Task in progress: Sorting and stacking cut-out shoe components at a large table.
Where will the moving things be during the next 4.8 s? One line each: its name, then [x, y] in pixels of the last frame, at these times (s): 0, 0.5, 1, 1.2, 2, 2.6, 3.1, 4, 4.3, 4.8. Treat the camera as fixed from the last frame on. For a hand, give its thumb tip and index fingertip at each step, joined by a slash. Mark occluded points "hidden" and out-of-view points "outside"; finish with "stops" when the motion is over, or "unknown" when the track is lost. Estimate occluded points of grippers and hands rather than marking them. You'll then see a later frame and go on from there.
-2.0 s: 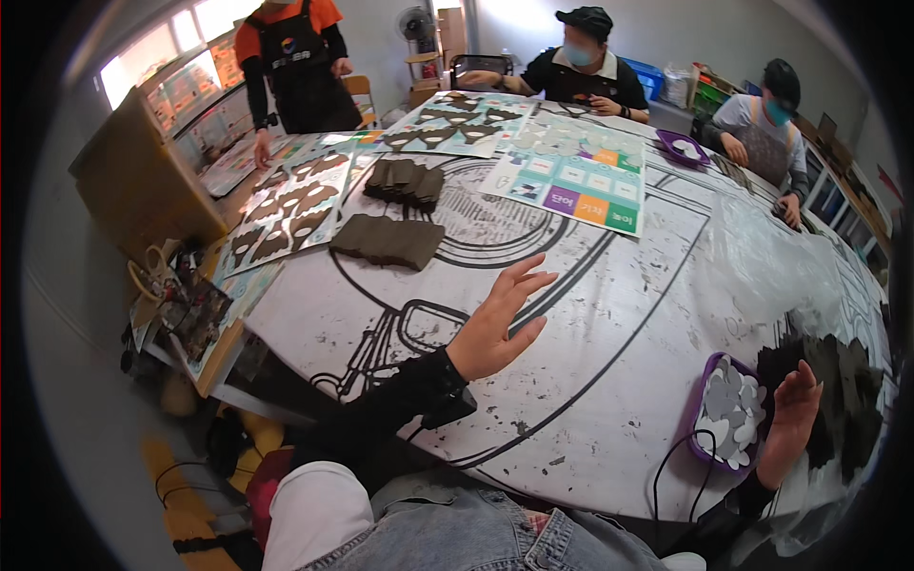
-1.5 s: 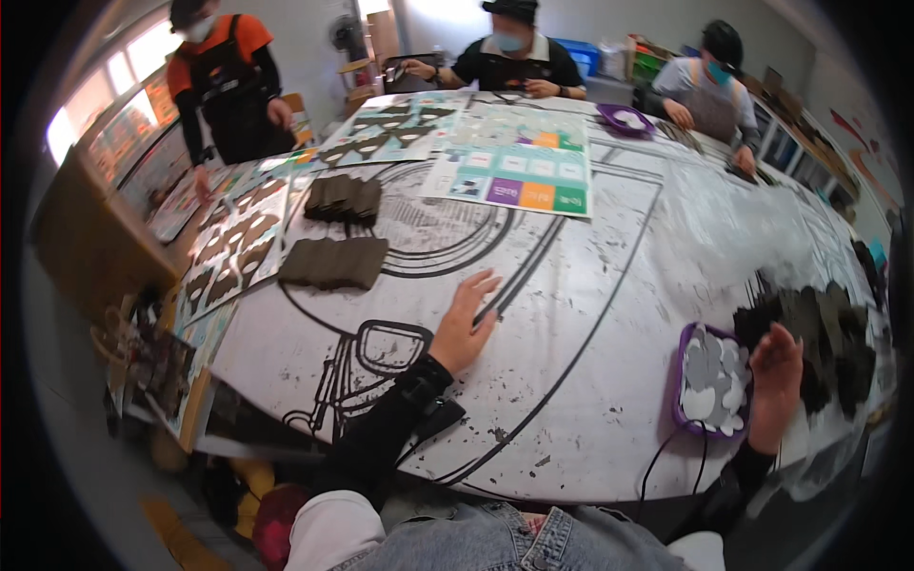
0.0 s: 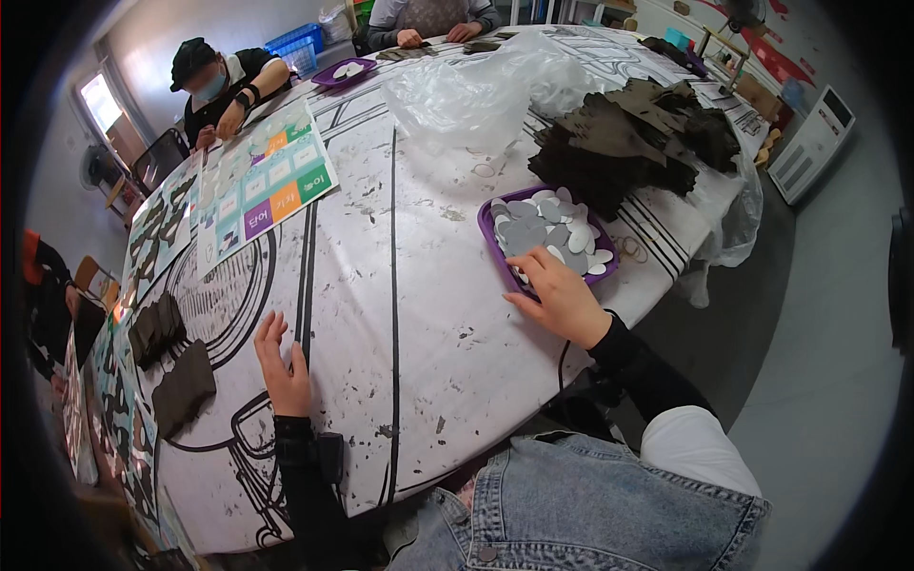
left hand: [293, 346]/[279, 315] [298, 347]/[284, 315] [278, 404]/[253, 375] [291, 509]/[268, 493] [347, 524]/[329, 517] outside outside [201, 478]/[192, 468] [182, 460]/[172, 450] [199, 470]/[191, 461]
right hand: [514, 296]/[514, 265] [535, 294]/[530, 273] [448, 402]/[416, 383] [438, 444]/[405, 434] [420, 438]/[399, 435] [390, 425]/[381, 427] [394, 421]/[386, 422] [394, 434]/[386, 435] stops

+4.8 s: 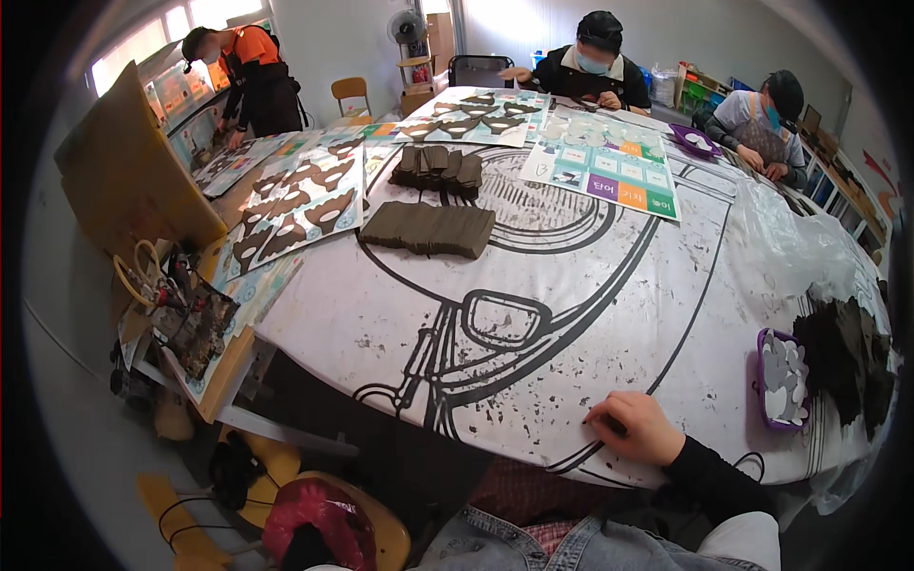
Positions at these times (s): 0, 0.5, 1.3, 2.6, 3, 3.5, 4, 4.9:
bunch of dark olive strips: hidden hidden hidden [271, 549] [283, 547] outside outside [454, 328]
left hand: [340, 289]/[339, 277] [332, 304]/[331, 291] [331, 310]/[330, 298] [272, 539]/[261, 534] [287, 545]/[266, 540] outside/[232, 565] outside [466, 352]/[464, 325]
right hand: [598, 426]/[596, 419] [597, 428]/[595, 421] [599, 426]/[595, 419] [610, 412]/[601, 406] [606, 411]/[598, 404] [608, 411]/[598, 403] [608, 413]/[593, 403] [599, 429]/[590, 419]

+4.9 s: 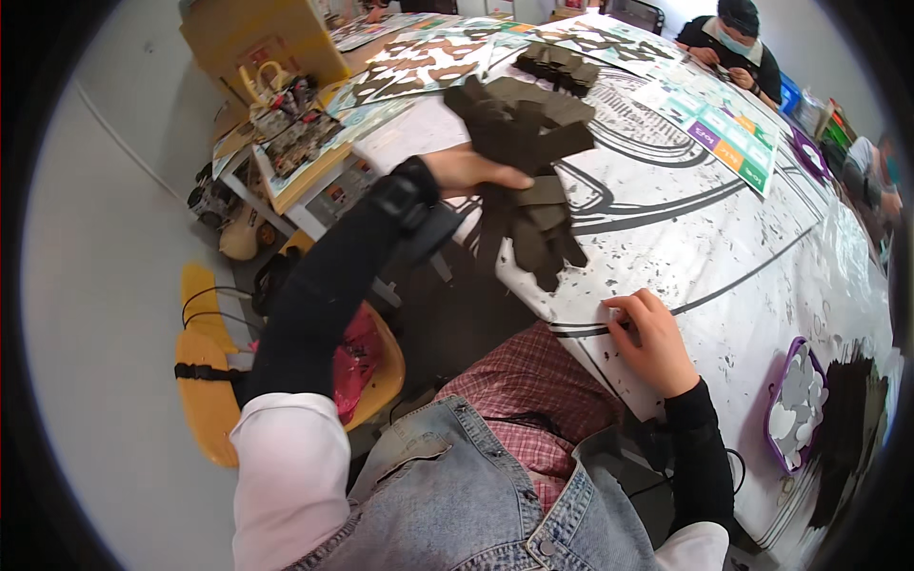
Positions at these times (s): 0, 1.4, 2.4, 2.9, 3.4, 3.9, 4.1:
bunch of dark olive strips: [523, 164] [570, 193] [550, 178] stops
small stack of dark olive strips: hidden hidden [600, 304] [510, 308] [475, 317] [585, 305] [654, 263]
left hand: [524, 183]/[533, 170] [561, 171]/[556, 160] [564, 317]/[561, 289] [488, 331]/[481, 303] [464, 333]/[452, 298] [517, 307]/[528, 277] [531, 234]/[556, 226]
right hand: [617, 326]/[612, 308] [614, 335]/[612, 315] [615, 310]/[610, 292] [524, 311]/[522, 292] [495, 330]/[486, 301] [588, 324]/[593, 309] [657, 274]/[648, 264]

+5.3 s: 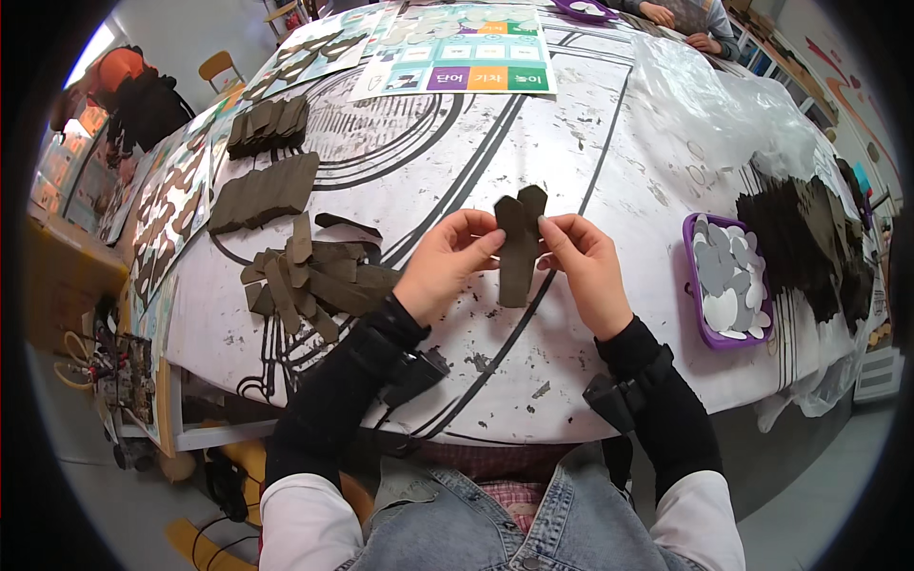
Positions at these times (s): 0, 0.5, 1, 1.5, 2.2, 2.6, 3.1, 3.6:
small stack of dark olive strips: [528, 236] [510, 249] [529, 247] [537, 248] [516, 242] [533, 247] [531, 254] [541, 244]
curved dark olive strip: [348, 223] [348, 223] [364, 223] [378, 224] [518, 233] hidden hidden hidden
long dark olive strip: hidden hidden hidden hidden hidden hidden [311, 271] [507, 298]
left hand: [498, 233]/[498, 227] [495, 232]/[493, 225] [358, 218]/[372, 198] [372, 227]/[378, 215] [517, 315]/[523, 308] [523, 301]/[547, 300] [316, 279]/[309, 245] [478, 272]/[498, 261]
right hand: [546, 223]/[537, 230] [530, 233]/[522, 237] [534, 230]/[525, 227] [535, 233]/[524, 230] [535, 237]/[512, 235] [543, 226]/[529, 220] [534, 232]/[512, 232] [542, 225]/[524, 221]

